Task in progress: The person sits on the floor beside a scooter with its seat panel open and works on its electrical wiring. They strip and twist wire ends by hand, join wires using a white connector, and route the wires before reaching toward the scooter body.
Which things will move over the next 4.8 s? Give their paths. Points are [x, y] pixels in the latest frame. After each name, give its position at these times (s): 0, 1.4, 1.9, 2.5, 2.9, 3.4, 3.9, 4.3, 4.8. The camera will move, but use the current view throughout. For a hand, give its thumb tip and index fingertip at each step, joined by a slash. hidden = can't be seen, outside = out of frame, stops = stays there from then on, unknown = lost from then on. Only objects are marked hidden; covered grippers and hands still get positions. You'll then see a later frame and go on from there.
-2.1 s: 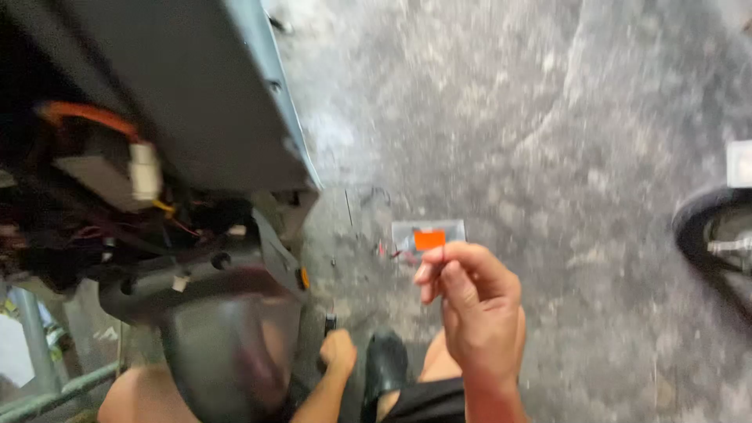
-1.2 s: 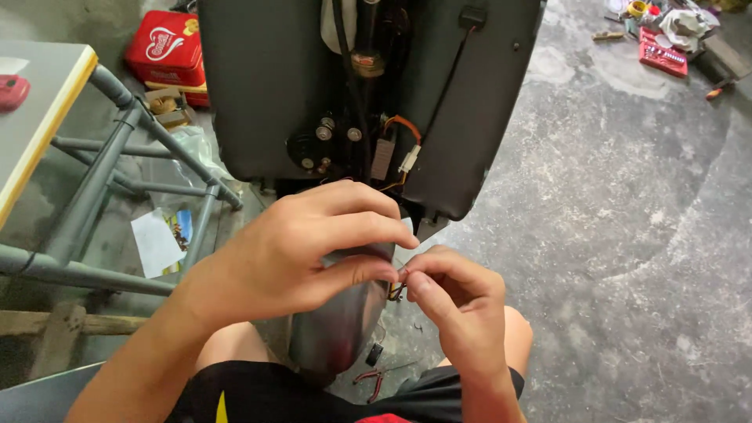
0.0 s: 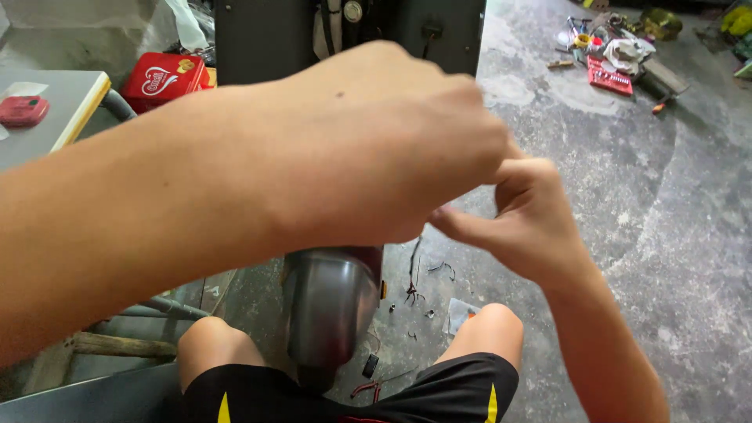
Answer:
red and black wire: [416, 253] [421, 207] [401, 234] [404, 233] [394, 222] [402, 238] [405, 229] [410, 243] [415, 222]
left hand: [395, 196]/[428, 183] [398, 175]/[391, 168] [391, 169]/[368, 169] [377, 169]/[358, 176] [360, 188]/[349, 183] [362, 185]/[346, 187] [380, 198]/[354, 193] [362, 192]/[344, 190] [363, 184]/[349, 183]
right hand: [434, 218]/[434, 182] [406, 225]/[433, 210] [411, 221]/[397, 225] [410, 209]/[397, 211] [392, 245]/[393, 225] [407, 226]/[392, 227] [395, 256]/[397, 234] [421, 231]/[410, 225] [426, 226]/[418, 212]

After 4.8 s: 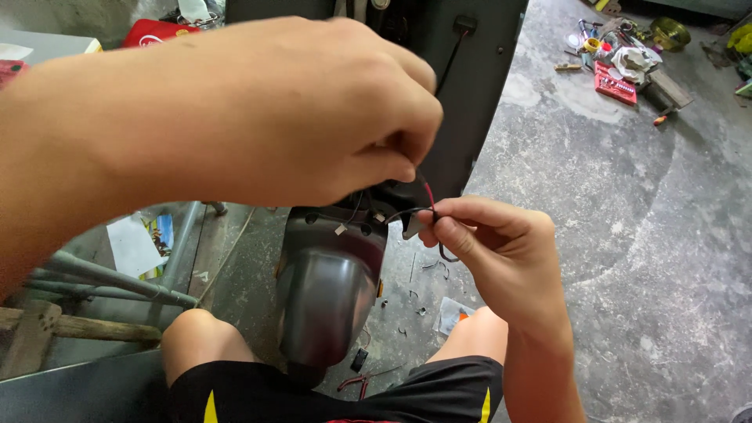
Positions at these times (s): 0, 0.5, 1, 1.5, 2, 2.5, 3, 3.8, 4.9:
red and black wire: [435, 221] [435, 234] [438, 245] [439, 266] [453, 265] [460, 254] [435, 266] [452, 267] [450, 243]
left hand: [390, 177]/[374, 175] [397, 232]/[383, 198] [391, 226]/[388, 207] [415, 268]/[408, 257] [427, 260]/[409, 252] [416, 254]/[393, 247] [410, 242]/[399, 235] [420, 231]/[417, 217] [405, 225]/[400, 221]
right hand: [441, 225]/[433, 210] [445, 227]/[434, 212] [446, 234]/[435, 221] [434, 284]/[450, 254] [454, 271]/[447, 259] [433, 269]/[455, 241] [445, 256]/[433, 248] [472, 250]/[497, 235] [452, 244]/[493, 240]

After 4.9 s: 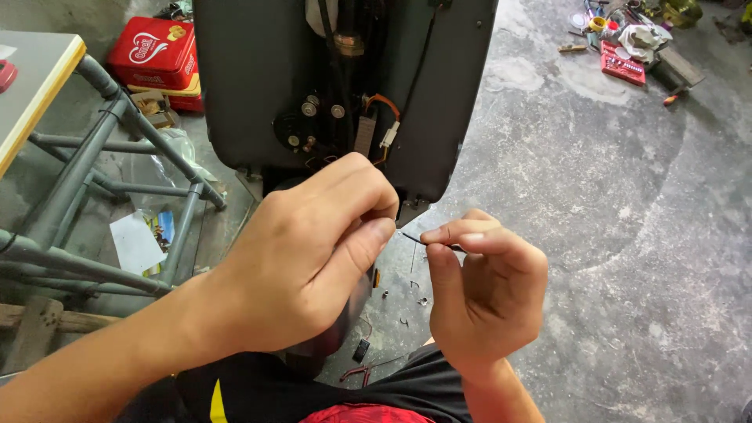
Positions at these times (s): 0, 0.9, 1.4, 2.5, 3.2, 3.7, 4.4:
red and black wire: [430, 243] [436, 262] [431, 250] [441, 277] [449, 291] hidden hidden
left hand: [381, 227]/[376, 223] [391, 250]/[422, 225] [411, 262]/[412, 235] [406, 285]/[416, 265] [396, 319]/[421, 281] [407, 291]/[409, 270] [422, 303]/[413, 272]
right hand: [437, 243]/[475, 239] [445, 249]/[485, 218] [437, 245]/[493, 241] [451, 268]/[497, 280] [458, 290]/[507, 316] [438, 280]/[443, 260] [432, 281]/[448, 253]

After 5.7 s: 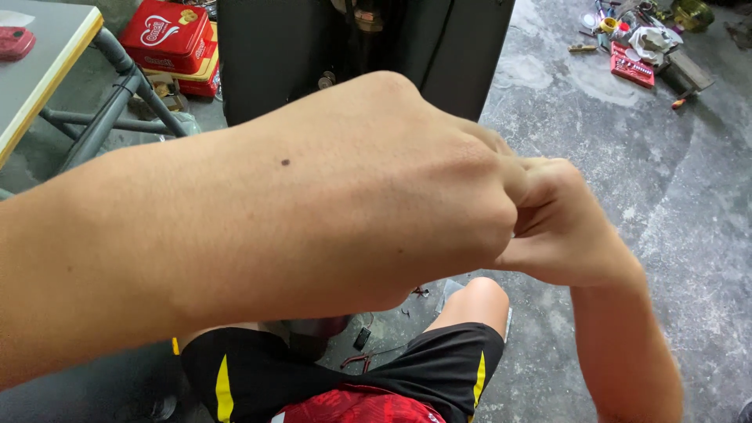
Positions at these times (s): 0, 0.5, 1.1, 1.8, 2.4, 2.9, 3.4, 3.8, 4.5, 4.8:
red and black wire: hidden hidden [429, 225] [401, 209] [366, 192] [374, 157] [376, 148] [379, 147] [381, 142] [379, 139]
left hand: [403, 238]/[417, 240] [396, 236]/[409, 239] [434, 171]/[452, 154] [395, 217]/[401, 209] [371, 180]/[372, 174] [376, 163]/[373, 156] [387, 139]/[382, 136] [390, 139]/[384, 135] [389, 136]/[384, 132] [388, 133]/[384, 128]
right hand: [461, 254]/[453, 214] [446, 258]/[456, 234] [453, 214]/[449, 185] [423, 202]/[420, 187] [425, 119]/[408, 134] [418, 113]/[404, 127] stops

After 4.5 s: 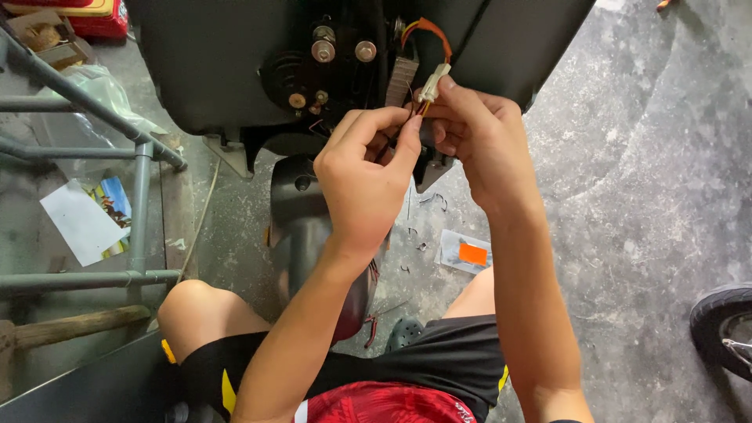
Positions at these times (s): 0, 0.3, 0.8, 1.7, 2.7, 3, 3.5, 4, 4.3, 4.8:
red and black wire: [402, 127] [401, 125] [405, 118] [407, 113] [406, 113] [408, 110] [408, 111] [417, 119] [417, 112] [417, 102]
left hand: [414, 119]/[406, 113] [414, 115]/[407, 107] [415, 114]/[408, 105] [411, 113]/[406, 107] [414, 112]/[407, 105] [412, 110]/[407, 105] [415, 114]/[403, 101] [425, 130]/[406, 109] [419, 120]/[414, 110] [418, 112]/[411, 106]
right hand: [449, 82]/[428, 105] [446, 80]/[423, 102] [445, 83]/[423, 105] [442, 83]/[420, 103] [441, 82]/[423, 106] [440, 82]/[420, 109] [424, 93]/[414, 106] [431, 97]/[416, 111] stops

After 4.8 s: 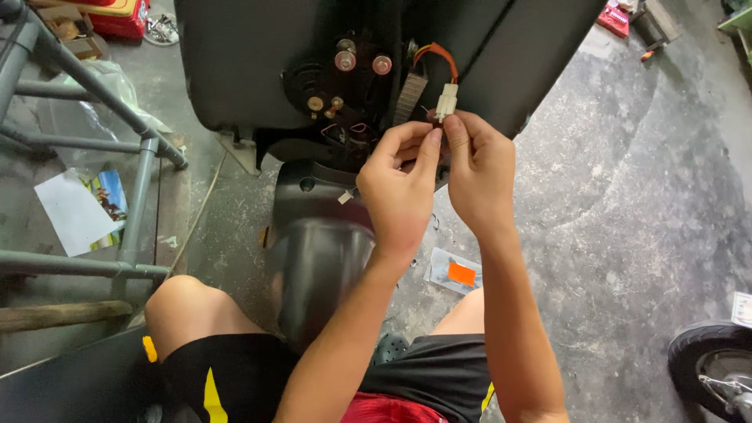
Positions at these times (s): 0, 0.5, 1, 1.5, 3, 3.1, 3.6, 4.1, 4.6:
white connector with orange wires: [447, 101] [445, 102] [444, 101] [436, 96] stops
left hand: [436, 132]/[430, 126] [432, 127]/[426, 116] [430, 129]/[428, 124] [428, 133]/[425, 127] [424, 127]/[419, 122] [425, 128]/[419, 123] [421, 123]/[404, 128] [419, 119]/[402, 118] [421, 111]/[399, 97]
right hand: [450, 118]/[439, 119] [448, 119]/[437, 124] [448, 116]/[435, 119] [440, 111]/[428, 114] [440, 109]/[429, 120] [440, 109]/[430, 120] [436, 110]/[423, 115] [437, 109]/[430, 130] [439, 108]/[434, 133]

